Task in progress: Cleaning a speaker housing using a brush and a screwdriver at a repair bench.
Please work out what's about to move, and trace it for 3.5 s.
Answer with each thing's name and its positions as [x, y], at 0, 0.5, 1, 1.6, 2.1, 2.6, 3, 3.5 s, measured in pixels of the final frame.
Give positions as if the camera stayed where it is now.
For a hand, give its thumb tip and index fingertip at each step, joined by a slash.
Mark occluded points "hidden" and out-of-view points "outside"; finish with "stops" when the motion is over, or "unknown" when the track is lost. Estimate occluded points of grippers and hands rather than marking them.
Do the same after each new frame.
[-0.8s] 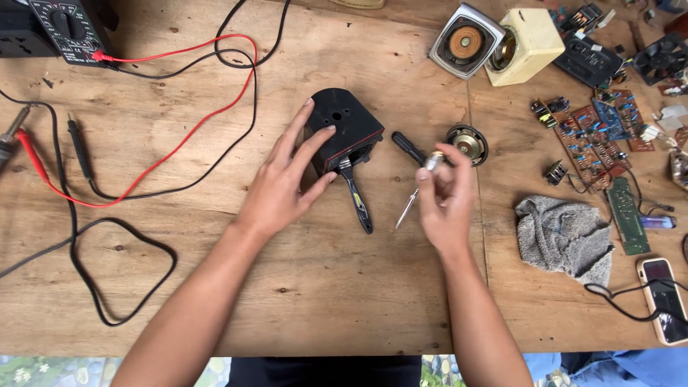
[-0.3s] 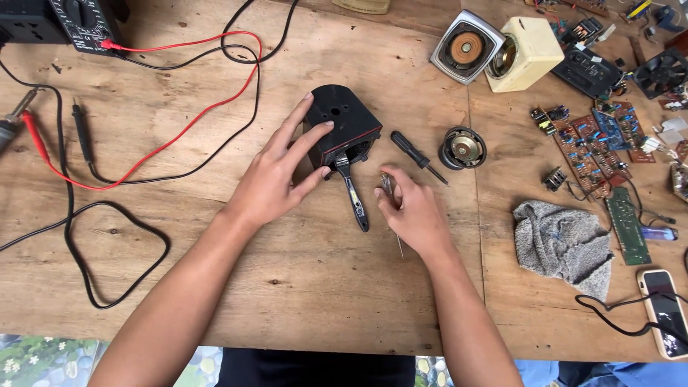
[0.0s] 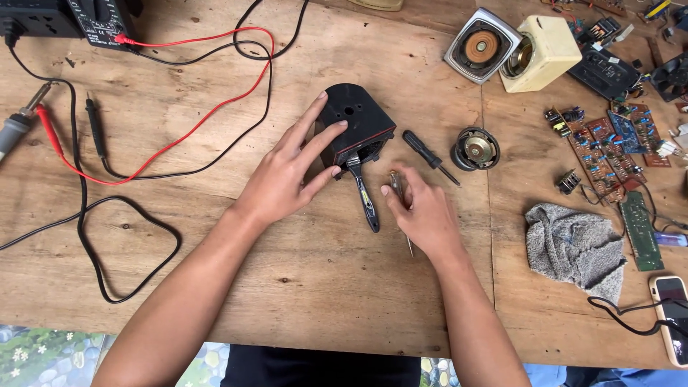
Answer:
small black-handled brush: [363, 192] [370, 184] [376, 173] [390, 179] [378, 188] [421, 190] [421, 165] [412, 169]
black speaker housing with red trim: [355, 126] [356, 126] [358, 125] [358, 125] [359, 125] [359, 126] [358, 125] [340, 130]
left hand: [337, 168]/[350, 127] [337, 168]/[349, 127] [339, 168]/[352, 127] [340, 169]/[350, 127] [340, 171]/[351, 128] [340, 171]/[350, 128] [341, 169]/[349, 127] [327, 158]/[316, 133]
right hand: [388, 194]/[392, 170] [372, 198]/[379, 189] [372, 181]/[372, 162] [394, 193]/[387, 181] [380, 194]/[369, 187] [429, 187]/[420, 189] [420, 172]/[422, 164] [414, 189]/[427, 182]

